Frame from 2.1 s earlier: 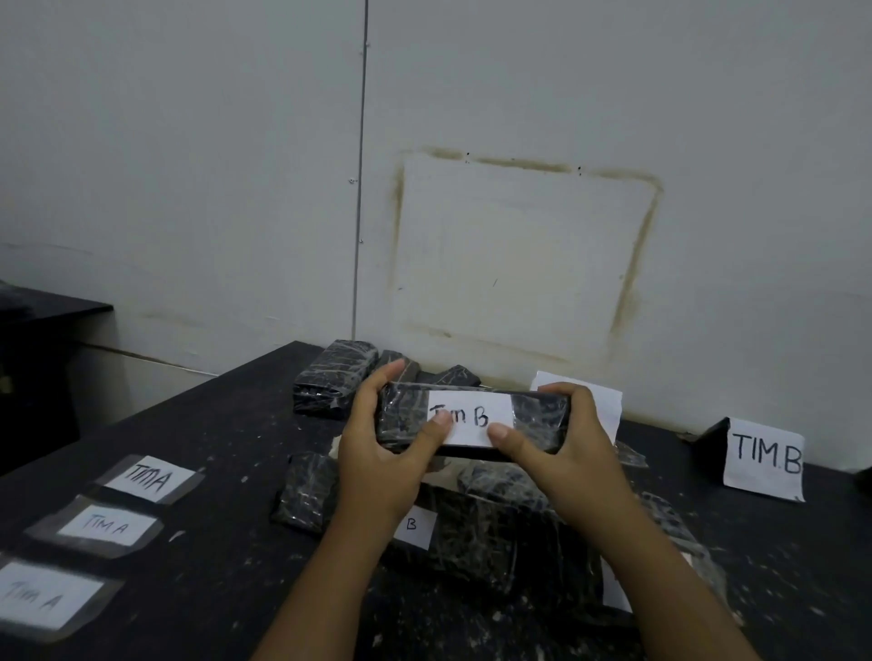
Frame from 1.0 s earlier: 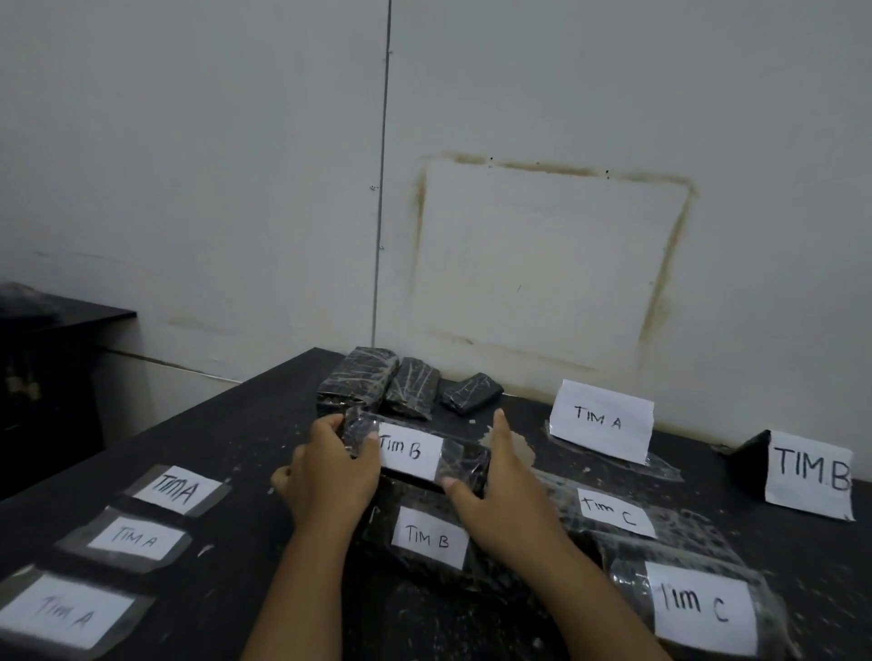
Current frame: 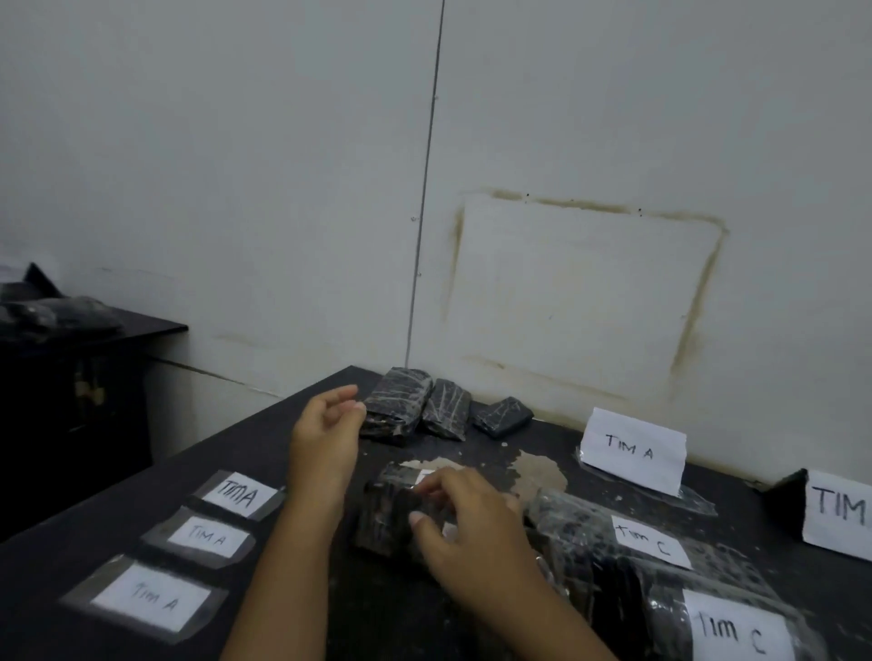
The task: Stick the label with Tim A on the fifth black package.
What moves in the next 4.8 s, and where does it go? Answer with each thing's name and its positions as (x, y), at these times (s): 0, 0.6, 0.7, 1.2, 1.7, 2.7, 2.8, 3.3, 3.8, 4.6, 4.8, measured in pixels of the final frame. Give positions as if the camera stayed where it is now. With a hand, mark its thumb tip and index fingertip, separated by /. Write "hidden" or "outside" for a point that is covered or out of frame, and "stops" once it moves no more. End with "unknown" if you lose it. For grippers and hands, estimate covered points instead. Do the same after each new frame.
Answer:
long Tim A label with thin lettering: (151, 597) (151, 597) (151, 597) (171, 604) (271, 518) (500, 415) (503, 413) (525, 384) (558, 445) (562, 454) (568, 452)
large black wrapped package: (395, 402) (395, 402) (395, 402) (395, 402) (395, 402) (400, 393) (400, 390) (444, 348) (537, 436) (539, 451) (545, 450)
left hand: (361, 401)/(362, 384) (193, 569)/(208, 575) (186, 575)/(203, 578) (199, 558)/(191, 574) (272, 478)/(282, 480) (411, 407)/(352, 404) (406, 406)/(357, 396) (381, 365)/(355, 312) (480, 394)/(458, 376) (522, 444)/(457, 388) (522, 446)/(462, 389)
right hand: (409, 506)/(412, 489) (285, 613)/(285, 585) (285, 616)/(284, 588) (283, 618)/(284, 594) (283, 566)/(325, 499) (508, 432)/(524, 419) (510, 429)/(526, 418) (545, 395)/(578, 358) (577, 450)/(606, 405) (582, 444)/(638, 389) (593, 434)/(641, 394)

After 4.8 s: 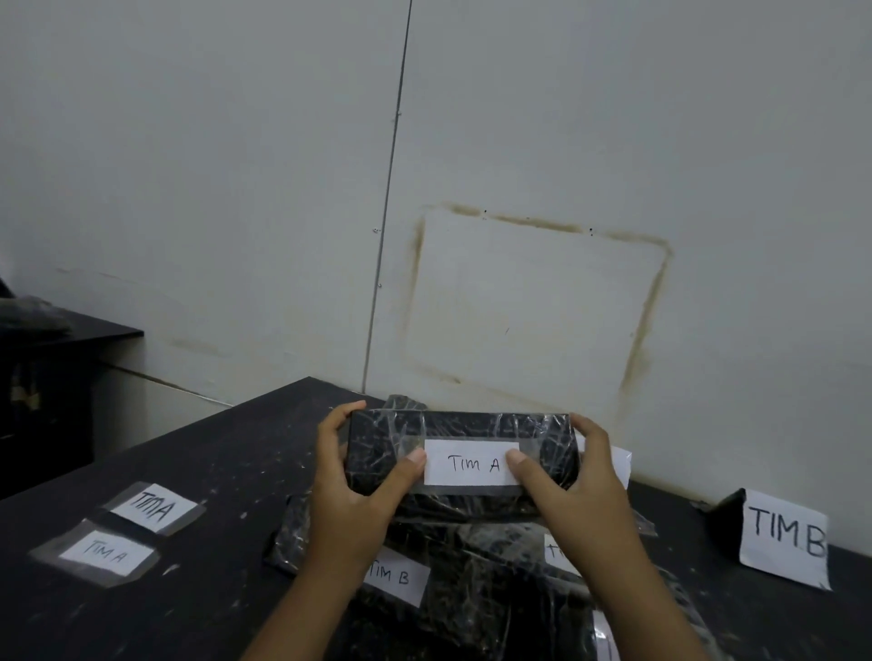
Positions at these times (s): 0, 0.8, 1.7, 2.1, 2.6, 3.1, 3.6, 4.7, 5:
long Tim A label with thin lettering: (471, 463) (473, 467) (455, 460) (454, 459) (464, 468) (465, 470) (451, 461) (480, 472) (467, 467)
large black wrapped package: (462, 463) (462, 464) (448, 462) (445, 460) (453, 467) (455, 469) (444, 464) (463, 473) (455, 472)
left hand: (426, 456)/(376, 397) (421, 459)/(374, 401) (400, 448)/(349, 401) (399, 450)/(352, 401) (407, 457)/(359, 402) (408, 459)/(363, 404) (395, 454)/(351, 405) (460, 504)/(384, 411) (439, 495)/(374, 411)
right hand: (508, 447)/(563, 407) (514, 432)/(547, 414) (505, 453)/(532, 411) (520, 443)/(539, 402) (534, 449)/(544, 429) (538, 445)/(548, 437) (518, 470)/(533, 415) (463, 486)/(576, 404) (488, 484)/(557, 397)

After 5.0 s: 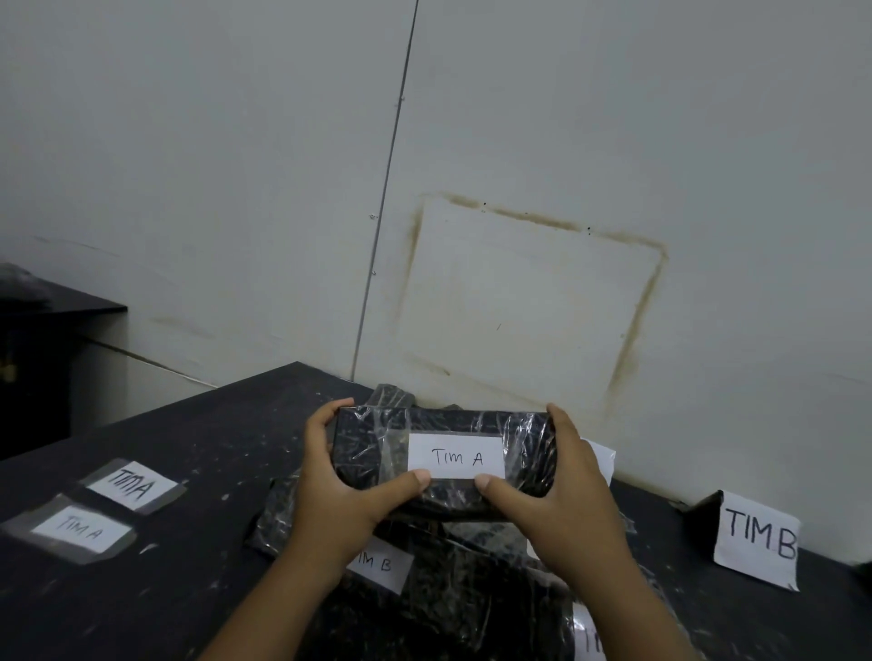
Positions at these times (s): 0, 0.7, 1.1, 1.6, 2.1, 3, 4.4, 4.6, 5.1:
long Tim A label with thin lettering: (456, 457) (468, 460) (463, 454) (435, 462) (447, 480) (449, 474) (452, 462) (448, 452) (435, 445)
large black wrapped package: (444, 461) (449, 459) (446, 455) (423, 457) (437, 476) (431, 466) (440, 459) (435, 452) (421, 446)
left hand: (427, 484)/(365, 397) (451, 491)/(373, 394) (417, 455)/(371, 383) (404, 442)/(348, 409) (386, 436)/(351, 417) (431, 456)/(341, 389) (400, 431)/(367, 394) (413, 457)/(363, 390) (357, 419)/(349, 394)
right hand: (476, 475)/(549, 392) (449, 471)/(566, 397) (481, 466)/(548, 402) (454, 451)/(535, 399) (481, 444)/(538, 433) (503, 437)/(534, 408) (511, 429)/(535, 406) (461, 461)/(546, 391) (495, 440)/(533, 391)

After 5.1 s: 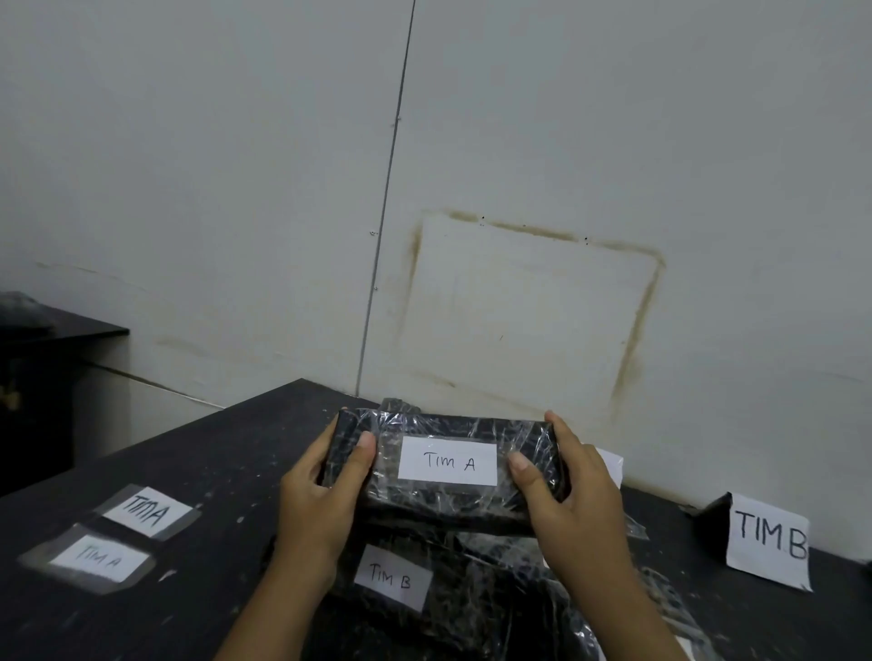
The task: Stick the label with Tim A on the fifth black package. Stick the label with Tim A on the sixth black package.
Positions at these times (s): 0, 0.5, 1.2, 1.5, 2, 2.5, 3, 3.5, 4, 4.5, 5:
long Tim A label with thin lettering: (448, 461) (370, 429) (279, 429) (263, 424) stops
large black wrapped package: (444, 466) (364, 432) (271, 444) (250, 437) stops
Tim A label with bold lettering: (147, 511) (147, 511) (147, 511) (147, 511) (147, 511) (147, 511) (153, 512) (220, 454) (416, 411) (446, 382) (452, 380)
left hand: (371, 438)/(362, 413) (281, 410)/(273, 410) (247, 426)/(229, 434) (222, 433)/(225, 437) (169, 436)/(160, 421) (163, 485)/(197, 468) (175, 474)/(183, 474) (234, 432)/(250, 419) (364, 428)/(368, 402) (420, 435)/(389, 443) (382, 427)/(383, 392)
right hand: (509, 454)/(543, 403) (415, 463)/(448, 426) (297, 462)/(326, 425) (291, 450)/(313, 424) (232, 471)/(230, 459) (183, 529)/(186, 518) (182, 535)/(179, 526) (219, 456)/(274, 419) (443, 412)/(442, 426) (468, 384)/(470, 396) (478, 383)/(479, 397)

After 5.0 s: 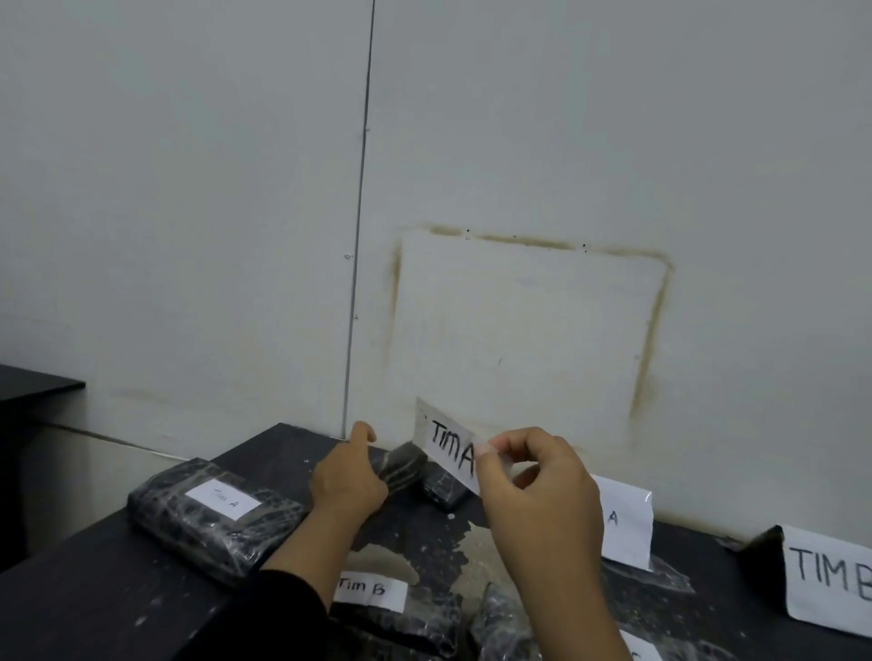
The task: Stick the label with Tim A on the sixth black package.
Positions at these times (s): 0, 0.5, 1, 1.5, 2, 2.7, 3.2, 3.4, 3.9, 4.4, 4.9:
Tim A label with bold lettering: (450, 444) (498, 472) (640, 592) (597, 652) (585, 653) (570, 629) (576, 633) (574, 637) (569, 639) (567, 641) (560, 638)
medium black wrapped package: (399, 466) (434, 473) (565, 612) (576, 641) (556, 621) (547, 597) (553, 603) (548, 603) (542, 606) (539, 608) (531, 605)
left hand: (371, 483)/(370, 440) (394, 433)/(387, 423) (465, 518)/(495, 514) (532, 559)/(511, 541) (531, 598)/(494, 537) (498, 569)/(473, 531) (500, 574)/(478, 535) (497, 570)/(477, 535) (489, 572)/(470, 539) (533, 606)/(470, 529) (516, 592)/(467, 524)
right hand: (482, 440)/(486, 459) (532, 461)/(538, 483) (654, 556)/(671, 585) (609, 598)/(625, 623) (597, 593)/(610, 613) (620, 552)/(620, 501) (608, 557)/(610, 530) (618, 552)/(610, 520) (593, 564)/(603, 552) (576, 586)/(595, 538) (548, 630)/(592, 520)

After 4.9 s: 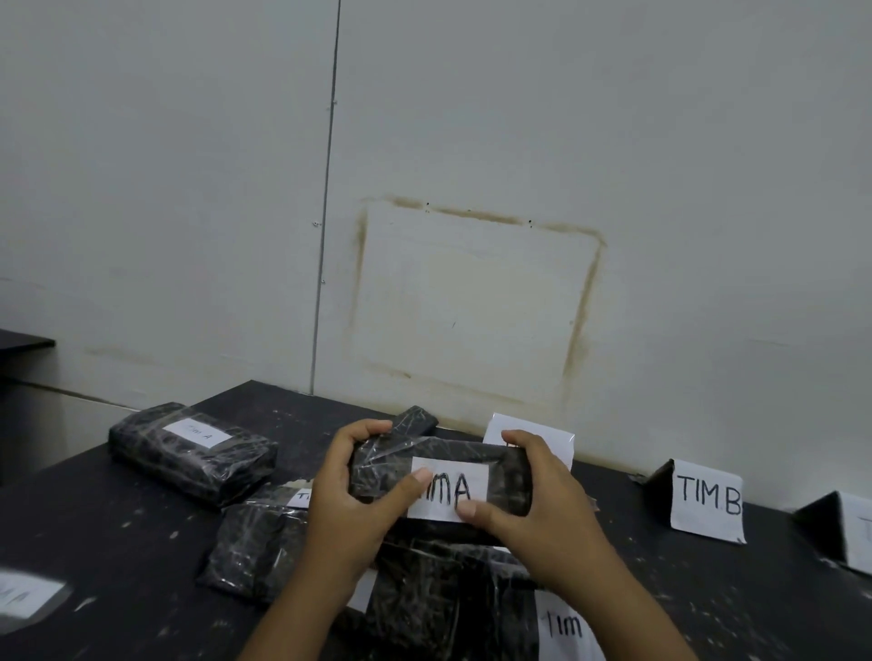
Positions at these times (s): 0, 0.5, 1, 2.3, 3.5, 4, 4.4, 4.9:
Tim A label with bold lettering: (448, 489) (455, 486) (464, 487) (458, 500) (462, 496) (471, 495) stops
medium black wrapped package: (443, 488) (451, 484) (455, 485) (451, 491) (454, 493) (463, 494) stops
left hand: (432, 479)/(397, 431) (431, 502)/(404, 436) (464, 515)/(409, 417) (429, 465)/(392, 430) (427, 472)/(404, 441) (421, 473)/(409, 432) (410, 475)/(408, 433) (423, 514)/(410, 431)
right hand: (452, 501)/(493, 427) (507, 493)/(486, 440) (466, 498)/(494, 419) (465, 465)/(488, 448) (503, 461)/(487, 428) (513, 462)/(497, 433) (512, 465)/(495, 437) (520, 467)/(505, 438)

